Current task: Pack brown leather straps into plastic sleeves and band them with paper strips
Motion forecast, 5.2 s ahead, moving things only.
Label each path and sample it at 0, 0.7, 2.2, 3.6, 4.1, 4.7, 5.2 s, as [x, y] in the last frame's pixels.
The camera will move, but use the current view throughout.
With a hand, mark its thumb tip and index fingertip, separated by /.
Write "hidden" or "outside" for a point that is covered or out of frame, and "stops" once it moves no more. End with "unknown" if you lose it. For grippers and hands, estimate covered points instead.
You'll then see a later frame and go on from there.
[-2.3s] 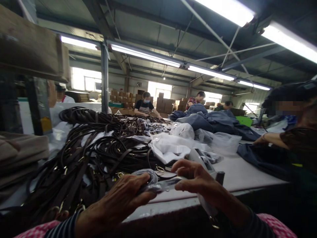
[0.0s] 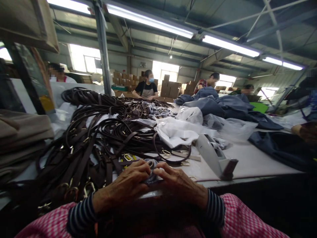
coiled brown strap in plastic sleeve: [151, 171] [155, 168] [150, 167] [152, 176] [152, 176] [151, 172] [159, 176]
white paper strip: hidden hidden hidden [159, 172] [158, 178] [156, 165] [162, 174]
left hand: [148, 184]/[151, 186] [154, 178]/[157, 174] [151, 161]/[152, 166] [153, 169]/[157, 162] [154, 166]/[154, 172] [156, 178]/[156, 173] [161, 183]/[171, 176]
right hand: [160, 184]/[152, 174] [164, 172]/[164, 169] [159, 170]/[164, 182] [159, 177]/[158, 178] [158, 172]/[156, 171] [156, 167]/[155, 170] [165, 176]/[159, 181]

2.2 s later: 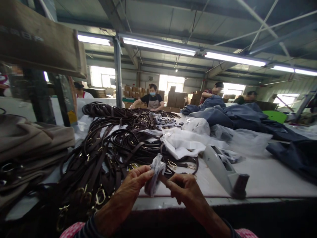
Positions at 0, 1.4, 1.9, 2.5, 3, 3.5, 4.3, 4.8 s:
coiled brown strap in plastic sleeve: [155, 176] [157, 187] [157, 186] [156, 182] [164, 186] [166, 185] [169, 174] [168, 172]
white paper strip: hidden [165, 183] [163, 189] [161, 175] [167, 184] [171, 188] [170, 175] [169, 172]
left hand: [156, 170]/[158, 176] [159, 179]/[162, 173] [159, 176]/[159, 183] [162, 189]/[161, 184] [166, 194]/[176, 186] [168, 191]/[169, 189] [171, 175]/[167, 177] unknown
right hand: [164, 180]/[169, 193] [164, 188]/[163, 189] [163, 183]/[162, 182] [161, 177]/[160, 180] [169, 187]/[164, 191] [176, 190]/[170, 193] [201, 177]/[195, 163] [240, 170]/[241, 175]

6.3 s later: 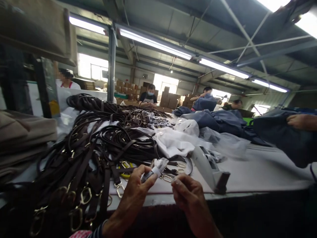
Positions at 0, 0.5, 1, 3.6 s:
piece of clear tape: [175, 179] [158, 173] hidden hidden
left hand: [158, 172]/[155, 177] [155, 174]/[152, 178] [155, 170]/[152, 184] [102, 133]/[102, 138]
right hand: [175, 179]/[177, 190] [158, 172]/[163, 185] [159, 170]/[161, 183] [175, 142]/[174, 142]

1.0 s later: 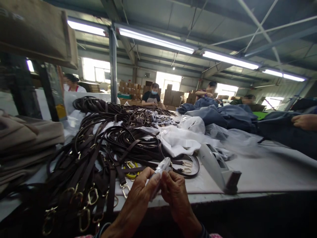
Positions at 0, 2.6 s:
left hand: [159, 171]/[156, 185] [105, 134]/[105, 139]
right hand: [163, 171]/[166, 184] [180, 141]/[179, 140]

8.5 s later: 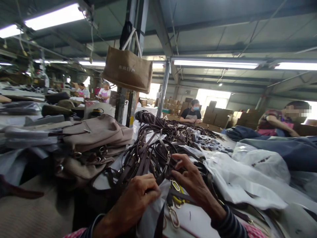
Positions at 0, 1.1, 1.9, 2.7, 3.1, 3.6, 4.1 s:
long translucent plastic sleeve: [155, 207] [142, 226] [145, 230] [147, 226] [149, 224] [152, 216] [137, 230]
brown leather strap with gold clasps: [170, 167] [162, 168] [162, 164] [163, 173] [165, 178] [165, 174] [155, 197]
left hand: [158, 191]/[156, 201] [147, 214]/[144, 226] [151, 217]/[151, 227] [148, 207]/[149, 224] [154, 196]/[157, 217] [155, 190]/[158, 204] [140, 208]/[136, 235]
right hand: [173, 171]/[170, 164] [170, 143]/[177, 148] [171, 141]/[176, 146] [171, 148]/[178, 156] [173, 157]/[177, 161] [165, 182]/[168, 191] [163, 173]/[159, 179]

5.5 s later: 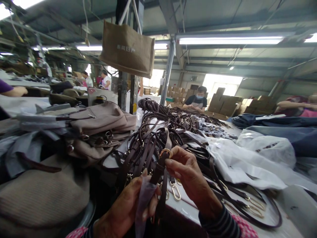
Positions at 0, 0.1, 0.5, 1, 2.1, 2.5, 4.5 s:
long translucent plastic sleeve: [144, 202] [144, 202] [147, 189] [155, 190] [155, 182] [153, 191] [192, 127]
brown leather strap with gold clasps: [159, 170] [160, 169] [159, 170] [165, 179] [162, 173] [181, 148] [246, 30]
left hand: [149, 174]/[159, 194] [150, 176]/[160, 189] [162, 195]/[158, 190] [178, 204]/[169, 198] [178, 191]/[172, 185] [195, 174]/[192, 166] [262, 12]/[256, 20]
right hand: [167, 160]/[171, 160] [169, 158]/[173, 159] [167, 162]/[172, 165] [169, 186]/[174, 189] [166, 158]/[168, 162] [176, 154]/[173, 145] outside/[241, 25]

